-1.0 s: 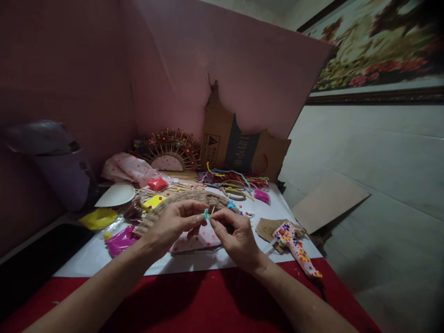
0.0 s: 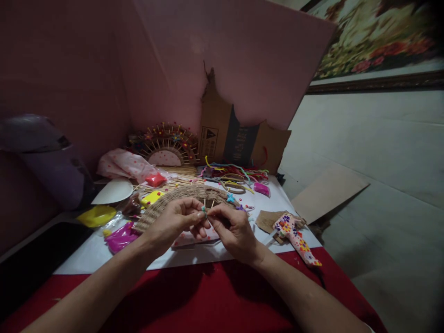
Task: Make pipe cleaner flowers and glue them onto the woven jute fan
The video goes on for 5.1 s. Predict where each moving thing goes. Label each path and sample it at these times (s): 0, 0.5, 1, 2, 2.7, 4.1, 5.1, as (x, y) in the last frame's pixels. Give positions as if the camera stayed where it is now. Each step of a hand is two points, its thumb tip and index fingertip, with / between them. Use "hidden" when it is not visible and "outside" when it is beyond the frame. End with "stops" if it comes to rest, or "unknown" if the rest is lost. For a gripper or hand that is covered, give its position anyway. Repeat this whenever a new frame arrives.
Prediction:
left hand: (209, 214)/(205, 214) (211, 212)/(206, 214) (208, 207)/(201, 210) (213, 220)/(210, 223) (209, 217)/(206, 220) (210, 211)/(207, 218) (210, 210)/(205, 215)
right hand: (213, 219)/(207, 222) (213, 218)/(210, 221) (216, 213)/(215, 214) (214, 222)/(216, 229) (219, 216)/(211, 214) (213, 215)/(213, 219) (213, 210)/(212, 214)

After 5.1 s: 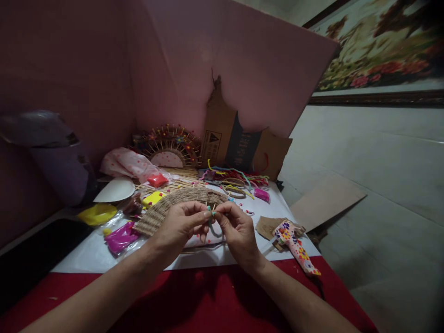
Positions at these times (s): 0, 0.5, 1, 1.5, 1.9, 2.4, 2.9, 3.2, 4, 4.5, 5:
left hand: (214, 213)/(209, 217) (211, 208)/(208, 209) (212, 213)/(209, 216) (211, 211)/(208, 214) (213, 213)/(211, 215) (217, 215)/(208, 218) (218, 221)/(213, 224) (214, 215)/(210, 222) (217, 217)/(210, 222) (210, 208)/(205, 211) (214, 213)/(209, 217)
right hand: (216, 213)/(215, 216) (215, 219)/(214, 223) (221, 217)/(220, 220) (222, 216)/(218, 213) (218, 218)/(217, 219) (218, 221)/(211, 218) (220, 221)/(215, 224) (219, 216)/(216, 212) (218, 218)/(217, 223) (206, 217)/(207, 222) (213, 214)/(211, 226)

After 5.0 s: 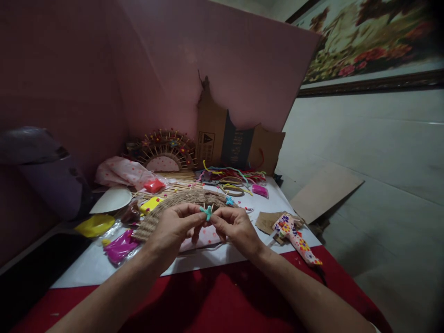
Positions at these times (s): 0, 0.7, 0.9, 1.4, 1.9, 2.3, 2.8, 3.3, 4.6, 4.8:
mint green pipe cleaner: (207, 213) (208, 219) (208, 218) (206, 219) (206, 222) (206, 219) (208, 217) (208, 218) stops
right hand: (209, 215)/(209, 227) (210, 217)/(215, 227) (210, 214)/(212, 224) (209, 215)/(213, 226) (210, 219)/(215, 228) (210, 218)/(214, 228) (212, 214)/(213, 223) (212, 216)/(212, 223) (212, 216)/(212, 213) (211, 217)/(211, 216)

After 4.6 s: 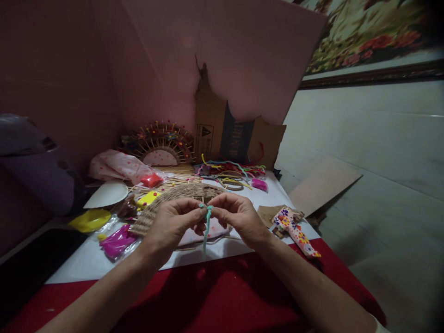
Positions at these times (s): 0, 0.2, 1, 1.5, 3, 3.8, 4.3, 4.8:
left hand: (213, 210)/(209, 217) (216, 211)/(210, 218) (209, 207)/(205, 214) (207, 206)/(200, 214) (210, 213)/(204, 219) (212, 217)/(207, 219) (211, 213)/(205, 211) (206, 214)/(202, 212)
right hand: (210, 210)/(210, 207) (209, 211)/(210, 210) (204, 216)/(212, 219) (206, 212)/(209, 219) (205, 216)/(211, 230) (211, 207)/(213, 213) (209, 210)/(213, 216) (209, 210)/(207, 214)

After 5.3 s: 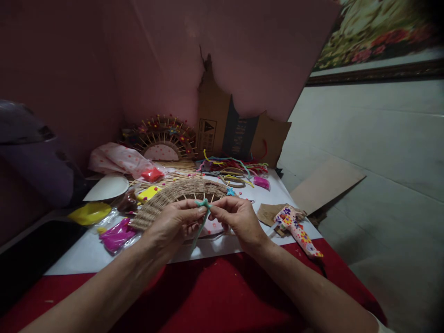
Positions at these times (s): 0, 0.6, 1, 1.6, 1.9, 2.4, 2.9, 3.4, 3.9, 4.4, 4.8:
mint green pipe cleaner: (205, 204) (207, 204) (208, 214) (208, 213) (208, 207) (208, 208) (210, 207) (210, 208) (212, 208) (212, 211) (214, 224)
left hand: (209, 211)/(205, 208) (212, 213)/(211, 205) (210, 210)/(211, 208) (217, 217)/(211, 222) (215, 213)/(209, 218) (215, 213)/(209, 216) (215, 212)/(211, 213) (217, 213)/(211, 215) (218, 214)/(215, 219) (218, 215)/(211, 223) (217, 224)/(208, 232)
right hand: (209, 208)/(209, 211) (210, 205)/(213, 212) (209, 216)/(214, 221) (211, 215)/(213, 218) (210, 212)/(214, 214) (214, 212)/(213, 212) (213, 213)/(214, 212) (211, 214)/(215, 213) (213, 218)/(222, 210) (215, 213)/(216, 206) (215, 220)/(215, 214)

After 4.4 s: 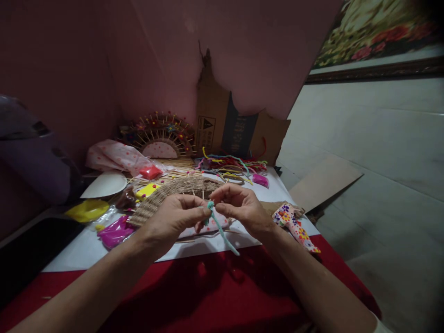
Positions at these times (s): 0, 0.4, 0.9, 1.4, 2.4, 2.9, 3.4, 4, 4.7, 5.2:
mint green pipe cleaner: (211, 208) (213, 221) (214, 228) (214, 230) (204, 205) (204, 198) (203, 201) (203, 198) (208, 201) (206, 202)
left hand: (216, 212)/(209, 220) (215, 221)/(206, 229) (214, 224)/(206, 232) (215, 227)/(205, 235) (205, 194)/(207, 209) (209, 202)/(204, 205) (210, 205)/(205, 206) (205, 198)/(200, 200) (213, 209)/(209, 211) (212, 207)/(207, 211)
right hand: (213, 210)/(214, 202) (214, 216)/(214, 211) (212, 219)/(213, 216) (212, 220)/(215, 222) (210, 207)/(213, 214) (212, 206)/(211, 207) (214, 212)/(206, 212) (210, 208)/(211, 215) (210, 207)/(218, 219) (209, 209)/(216, 218)

